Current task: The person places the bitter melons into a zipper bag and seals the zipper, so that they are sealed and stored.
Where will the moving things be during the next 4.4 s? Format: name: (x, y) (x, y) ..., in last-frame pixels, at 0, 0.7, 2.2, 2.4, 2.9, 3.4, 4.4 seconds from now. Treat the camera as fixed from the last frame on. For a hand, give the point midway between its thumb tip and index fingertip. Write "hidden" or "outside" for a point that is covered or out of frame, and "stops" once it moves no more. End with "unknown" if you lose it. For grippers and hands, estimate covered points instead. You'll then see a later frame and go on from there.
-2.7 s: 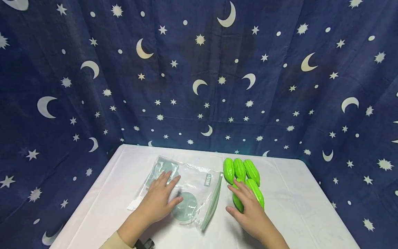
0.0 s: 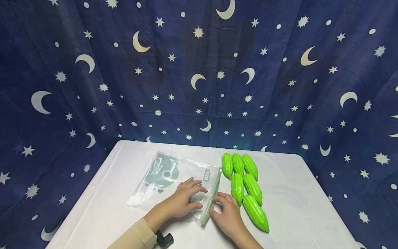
left hand: (206, 200) (205, 199) (200, 194) (199, 193) (202, 193) (203, 193) (198, 195)

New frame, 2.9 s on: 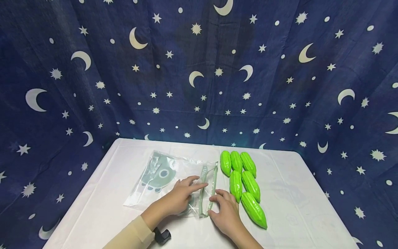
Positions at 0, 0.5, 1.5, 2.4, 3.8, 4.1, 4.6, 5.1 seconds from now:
right hand: (210, 207) (210, 208) (209, 208) (209, 197) (209, 194) stops

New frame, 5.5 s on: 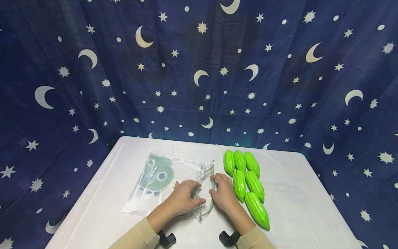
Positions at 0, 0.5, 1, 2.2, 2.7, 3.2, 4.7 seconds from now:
left hand: (204, 194) (202, 195) (199, 191) (198, 191) (197, 194) (197, 190) (195, 184)

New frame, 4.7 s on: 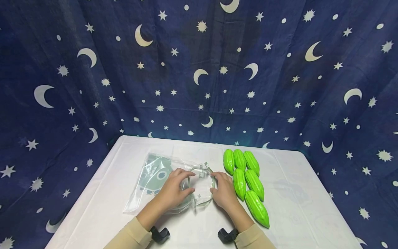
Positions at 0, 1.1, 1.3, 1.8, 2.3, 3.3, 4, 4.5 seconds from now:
right hand: (213, 183) (213, 182) (213, 182) (212, 182) (212, 181) (220, 181) (234, 184) (248, 189)

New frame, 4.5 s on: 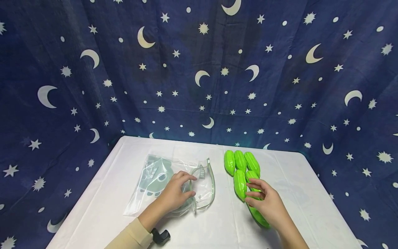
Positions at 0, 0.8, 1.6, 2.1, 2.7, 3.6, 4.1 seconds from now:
green bitter melon: (258, 214) (258, 214) (258, 214) (258, 210) (257, 211) (256, 209) (250, 205)
right hand: (249, 190) (264, 195) (267, 199) (263, 201) (262, 203) (261, 204) (254, 200)

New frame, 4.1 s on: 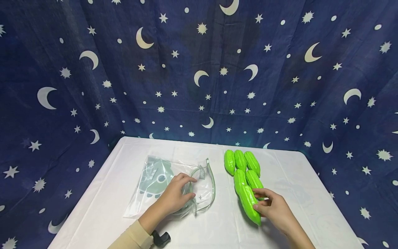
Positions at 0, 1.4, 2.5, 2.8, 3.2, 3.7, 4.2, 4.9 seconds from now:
green bitter melon: (249, 205) (218, 190) (207, 186) (206, 187) (203, 187) (201, 187) (198, 188) (195, 187)
right hand: (254, 200) (222, 185) (211, 182) (210, 183) (210, 183) (209, 187) stops

